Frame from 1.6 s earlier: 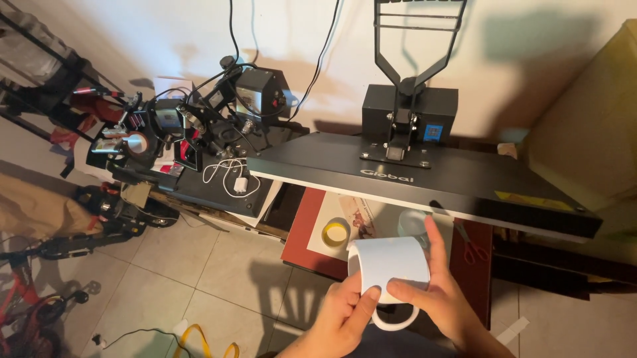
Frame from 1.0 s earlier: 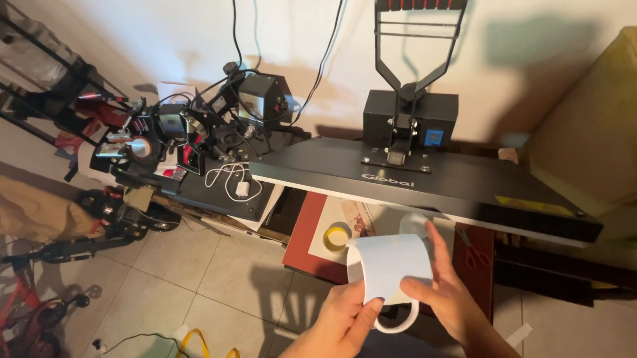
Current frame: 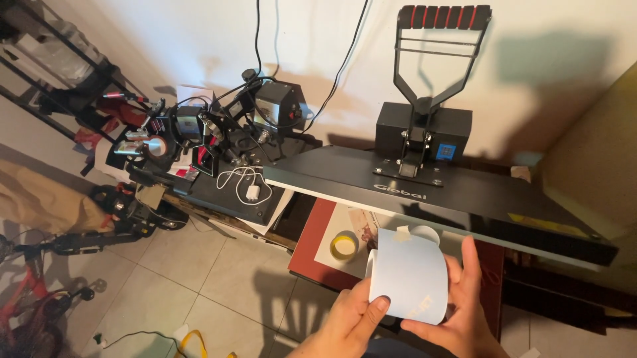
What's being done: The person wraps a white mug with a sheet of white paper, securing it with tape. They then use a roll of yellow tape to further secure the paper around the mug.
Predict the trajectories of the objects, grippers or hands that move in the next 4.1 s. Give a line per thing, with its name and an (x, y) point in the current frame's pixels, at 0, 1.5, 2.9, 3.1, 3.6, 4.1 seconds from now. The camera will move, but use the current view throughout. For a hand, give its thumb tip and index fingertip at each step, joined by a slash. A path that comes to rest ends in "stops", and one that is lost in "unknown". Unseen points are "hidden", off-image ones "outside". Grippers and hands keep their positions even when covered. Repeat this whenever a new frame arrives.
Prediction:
white mug wrapped in paper: (408, 278) (404, 290) (400, 284) (397, 284) (392, 283) (381, 285)
left hand: (384, 299)/(396, 288) (393, 318)/(397, 307) (394, 313)/(391, 310) (399, 315)/(379, 320) (390, 309)/(391, 301) (384, 309)/(383, 304)
right hand: (406, 327)/(471, 240) (422, 290)/(423, 278) (406, 298)/(432, 240) (410, 285)/(428, 240) (400, 278)/(415, 241) (400, 276)/(411, 246)

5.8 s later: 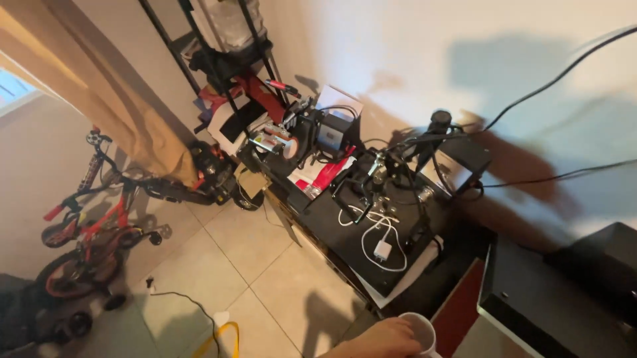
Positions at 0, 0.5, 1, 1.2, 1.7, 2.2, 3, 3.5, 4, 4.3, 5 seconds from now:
white mug wrapped in paper: (416, 335) (384, 282) (363, 248) (340, 213) (336, 192) (349, 208) stops
left hand: (415, 357)/(406, 355) (349, 169)/(353, 165) (349, 171)/(356, 159) (347, 165)/(358, 156) (325, 181)/(336, 174) (352, 264)/(357, 266) (416, 342)/(422, 338) outside outside outside outside

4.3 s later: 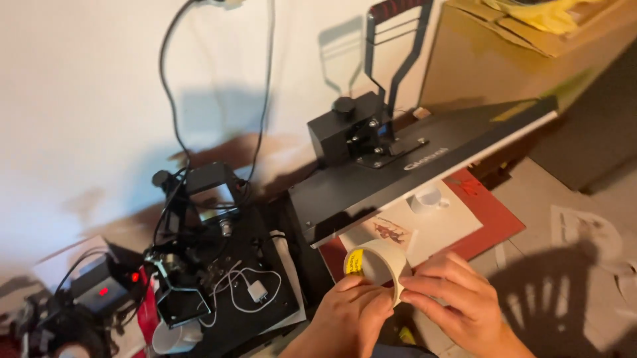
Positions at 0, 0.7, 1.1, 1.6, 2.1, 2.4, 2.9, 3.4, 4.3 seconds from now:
roll of yellow masking tape: (375, 271) (394, 248) (384, 253) (376, 258) (368, 273) (373, 271) (368, 253) (369, 239) (370, 244)
short piece of masking tape: hidden hidden hidden hidden (406, 203) (394, 181) stops
left hand: (388, 305)/(388, 314) (421, 268)/(440, 257) (422, 264)/(415, 284) (386, 263)/(390, 277) (369, 268)/(383, 258) (374, 263)/(384, 256) (380, 264)/(386, 243) (398, 253)/(395, 260) (403, 263)/(399, 239)
right hand: (404, 297)/(401, 282) (450, 247)/(453, 249) (421, 234)/(416, 234) (395, 252)/(392, 256) (409, 207)/(408, 208) (398, 182)/(396, 182) (405, 177)/(412, 154) (405, 241)/(398, 234) (413, 249)/(409, 241)

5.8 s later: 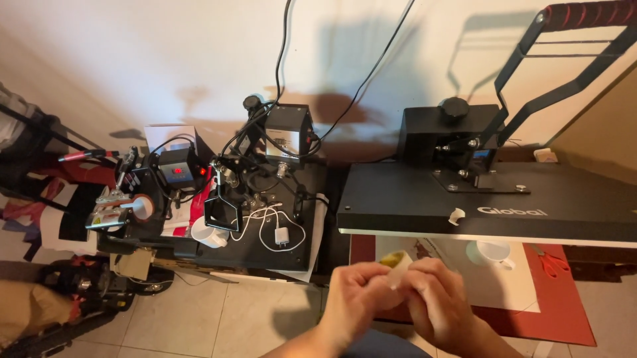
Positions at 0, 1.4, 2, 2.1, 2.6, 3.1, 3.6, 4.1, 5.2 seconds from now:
white ceramic mug: (492, 252) (494, 260) (384, 283) (373, 290) (345, 296) (319, 294) (287, 329) (272, 294) (286, 289)
white paper sheet with printed picture: (426, 250) (426, 250) (426, 250) (426, 250) (436, 263) (379, 290) (281, 279) (260, 290) (278, 287)
left hand: (394, 286)/(398, 293) (401, 290)/(403, 278) (377, 285)/(378, 281) (364, 288)/(365, 280) (313, 285)/(333, 290) (289, 278)/(304, 299) (271, 314)/(289, 300) (266, 304)/(278, 292) (275, 304)/(286, 288)
right hand: (409, 285)/(404, 283) (521, 267)/(522, 266) (394, 303)/(394, 296) (419, 271)/(412, 268) (441, 262)/(446, 261) (429, 267)/(413, 254) (326, 239)/(318, 225) (287, 300)/(282, 267) (299, 299)/(308, 248)

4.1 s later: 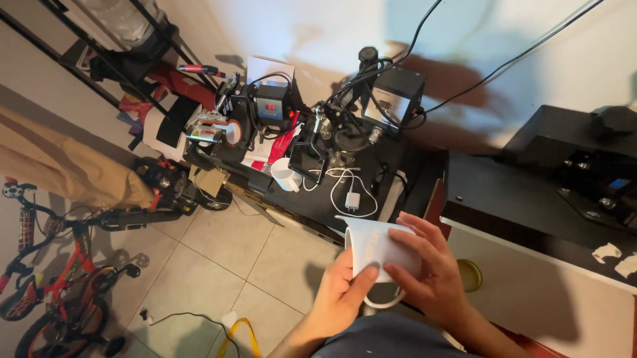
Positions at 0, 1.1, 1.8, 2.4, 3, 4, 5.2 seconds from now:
white ceramic mug: (383, 256) (395, 256) (399, 257) (399, 259) (392, 253) (406, 254) (399, 258)
white paper sheet with printed picture: (383, 249) (402, 253) (408, 253) (408, 255) (404, 248) (413, 250) (409, 257)
short piece of masking tape: (606, 253) (606, 253) (606, 253) (606, 253) (606, 253) (418, 273) hidden
left hand: (372, 263)/(381, 256) (380, 266)/(388, 254) (385, 265)/(393, 255) (386, 267)/(394, 253) (379, 262)/(383, 255) (398, 261)/(407, 250) (392, 268)/(400, 255)
right hand: (388, 267)/(391, 233) (402, 270)/(422, 223) (408, 268)/(415, 234) (409, 267)/(415, 235) (628, 243)/(623, 238) (407, 277)/(422, 276) (399, 292)/(432, 196)

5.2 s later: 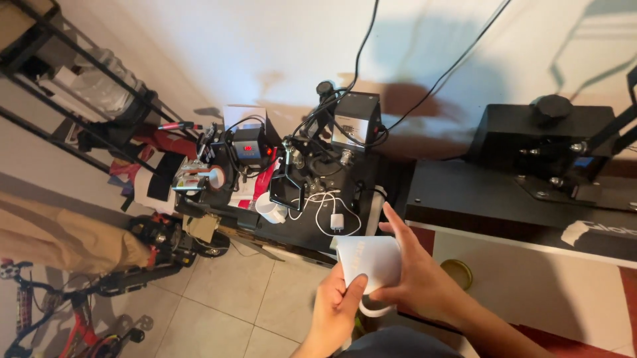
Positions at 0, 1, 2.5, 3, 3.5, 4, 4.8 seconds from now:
white paper sheet with printed picture: (369, 262) (369, 248) (382, 315) (376, 291) (369, 290) (371, 287) (372, 279)
longer piece of masking tape: (574, 233) (574, 233) (574, 233) (574, 233) (574, 233) (574, 233) (552, 219)
left hand: (363, 277)/(370, 264) (356, 283)/(366, 261) (365, 304)/(361, 283) (373, 311)/(369, 303) (368, 297)/(375, 271) (364, 288)/(375, 283) (355, 269)/(362, 262)
right hand: (374, 298)/(390, 204) (382, 298)/(413, 209) (407, 342)/(401, 342) (392, 290)/(399, 290) (388, 294)/(403, 298) (386, 289)/(400, 288) (557, 235)/(552, 223)

